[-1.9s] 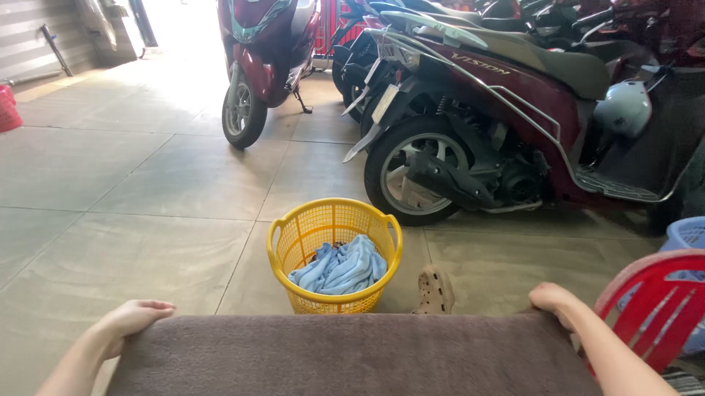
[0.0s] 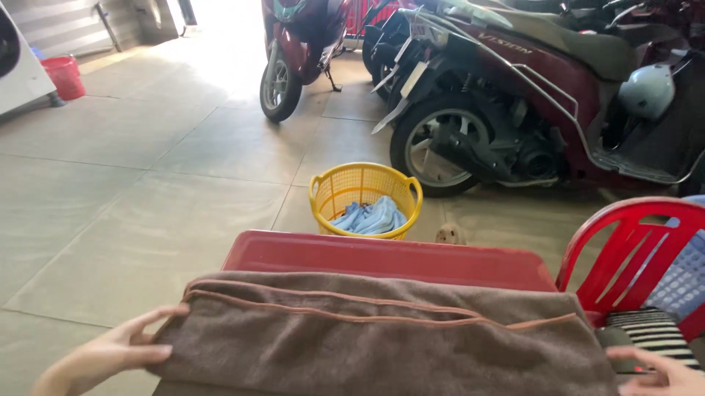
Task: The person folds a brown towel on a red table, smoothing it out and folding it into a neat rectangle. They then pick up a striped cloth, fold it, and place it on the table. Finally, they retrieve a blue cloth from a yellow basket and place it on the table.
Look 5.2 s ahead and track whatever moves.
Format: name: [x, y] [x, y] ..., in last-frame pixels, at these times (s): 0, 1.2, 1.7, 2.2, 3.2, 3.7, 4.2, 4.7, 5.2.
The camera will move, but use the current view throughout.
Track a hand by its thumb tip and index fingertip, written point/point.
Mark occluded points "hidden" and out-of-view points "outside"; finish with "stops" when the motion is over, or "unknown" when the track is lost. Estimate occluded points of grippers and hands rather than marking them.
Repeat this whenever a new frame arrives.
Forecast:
brown towel: [386, 343] [379, 341] [377, 344] [378, 335] [381, 336] [371, 333] [364, 338] [368, 337] [385, 284]
left hand: [172, 348]/[193, 310] [208, 278]/[199, 287] [290, 282]/[297, 266] [364, 295]/[349, 297] [247, 304]/[221, 297] [219, 285]/[219, 289] [189, 282]/[188, 274] [220, 287]/[223, 286] [245, 227]/[241, 232]

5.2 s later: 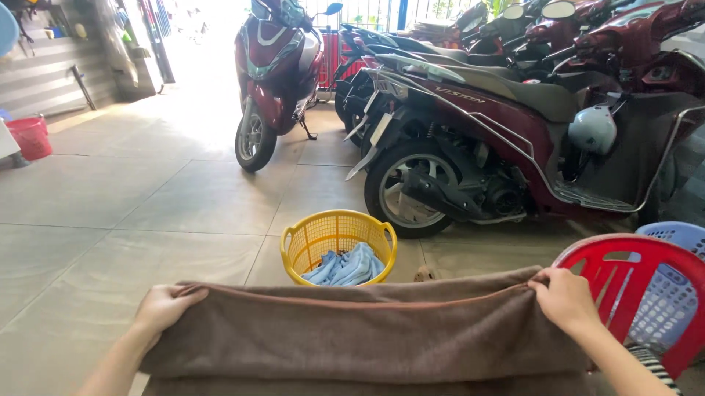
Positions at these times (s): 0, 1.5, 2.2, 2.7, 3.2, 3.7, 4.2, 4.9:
brown towel: [363, 341] [375, 392] [379, 383] [368, 380] [368, 380] [368, 380] [353, 369] [361, 358]
left hand: [207, 294]/[203, 299] outside outside outside outside [335, 379]/[334, 344] [207, 316]/[202, 309] [315, 307]/[323, 283]
right hand: [533, 287]/[532, 287] outside outside outside outside [405, 369]/[404, 337] [492, 303]/[500, 299] [408, 323]/[402, 309]

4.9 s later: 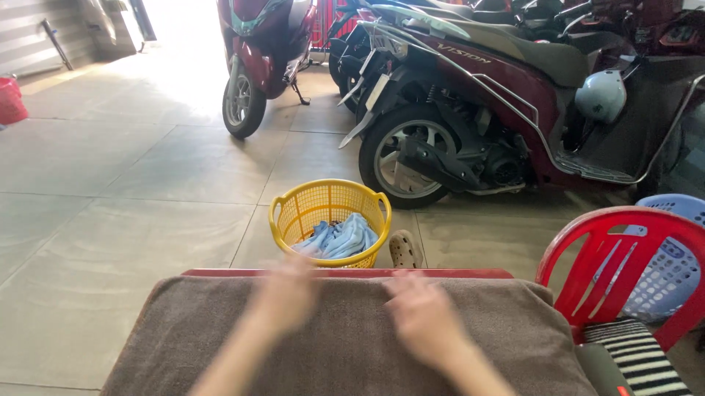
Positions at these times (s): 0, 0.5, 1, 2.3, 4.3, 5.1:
brown towel: [347, 346] [347, 346] [347, 346] [369, 363] outside outside
left hand: [302, 285]/[311, 260] [300, 280]/[288, 263] [268, 265]/[270, 248] [292, 321]/[286, 293] outside [153, 336]/[144, 342]
right hand: [401, 303]/[395, 288] [442, 280]/[457, 265] [468, 297]/[465, 281] [555, 354]/[579, 338] unknown

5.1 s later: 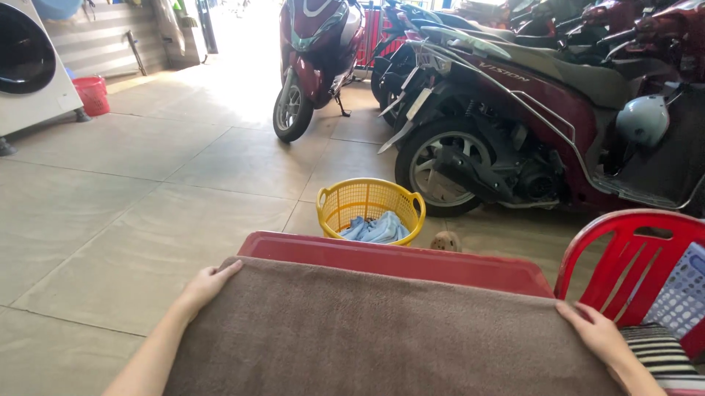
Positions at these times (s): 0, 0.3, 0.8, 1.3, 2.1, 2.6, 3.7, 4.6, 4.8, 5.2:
brown towel: [391, 339] [395, 336] [397, 357] [397, 357] [397, 357] [402, 364] [461, 379] [449, 354] stops
left hand: [241, 260]/[228, 270] [241, 253]/[235, 256] [400, 302]/[395, 275] [250, 298]/[237, 267] outside [191, 355]/[185, 328] [370, 395]/[364, 362] [335, 263]/[335, 257] [356, 261]/[351, 264] [366, 276]/[358, 275]
right hand: [557, 304]/[566, 307] [564, 292]/[571, 289] [398, 306]/[401, 279] [522, 321]/[538, 304] outside outside unknown

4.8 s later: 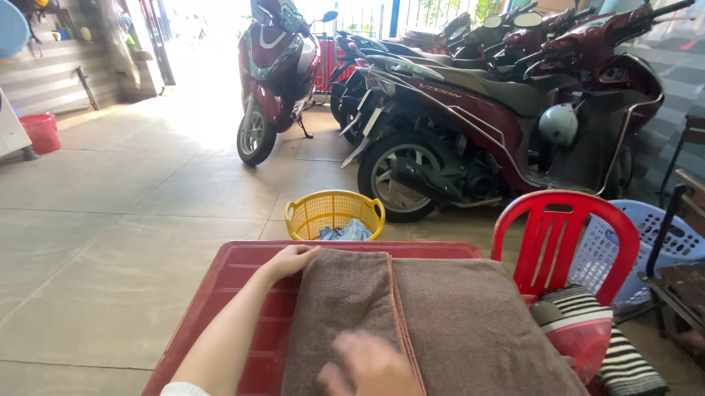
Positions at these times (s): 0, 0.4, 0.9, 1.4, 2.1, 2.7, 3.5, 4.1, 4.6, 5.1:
brown towel: [416, 327] [412, 321] [419, 327] [423, 329] [420, 333] [425, 355] stops
left hand: [319, 248]/[316, 254] [329, 259]/[323, 261] [375, 258]/[363, 257] [360, 247]/[345, 249] [324, 249]/[320, 248] [333, 286]/[318, 263] [385, 280]/[383, 263] outside [335, 317]/[329, 290] [312, 298]/[282, 275]
right hand: [330, 367]/[346, 337] [379, 329]/[403, 341] unknown

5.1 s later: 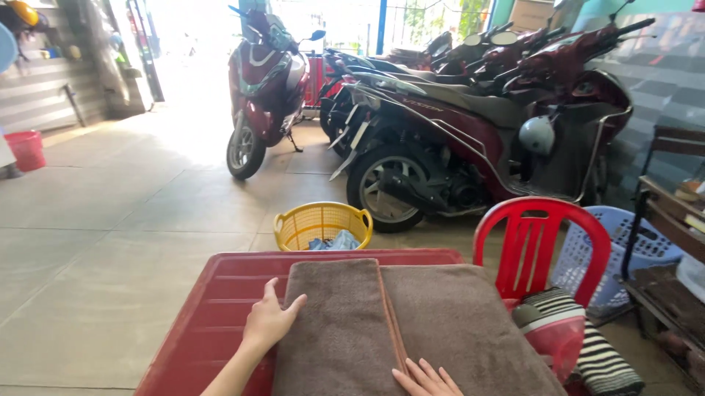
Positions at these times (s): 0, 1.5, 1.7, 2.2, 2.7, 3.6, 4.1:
brown towel: [402, 332] [402, 332] [406, 320] [386, 326] [364, 333] [319, 306] [320, 287]
left hand: [305, 299]/[277, 279] [516, 321]/[513, 322] [583, 395]/[539, 389] [527, 373]/[514, 349] [450, 284]/[464, 278] [274, 353]/[271, 336] [307, 241]/[296, 254]
right hand: [406, 394]/[395, 369] [383, 395]/[383, 371] unknown

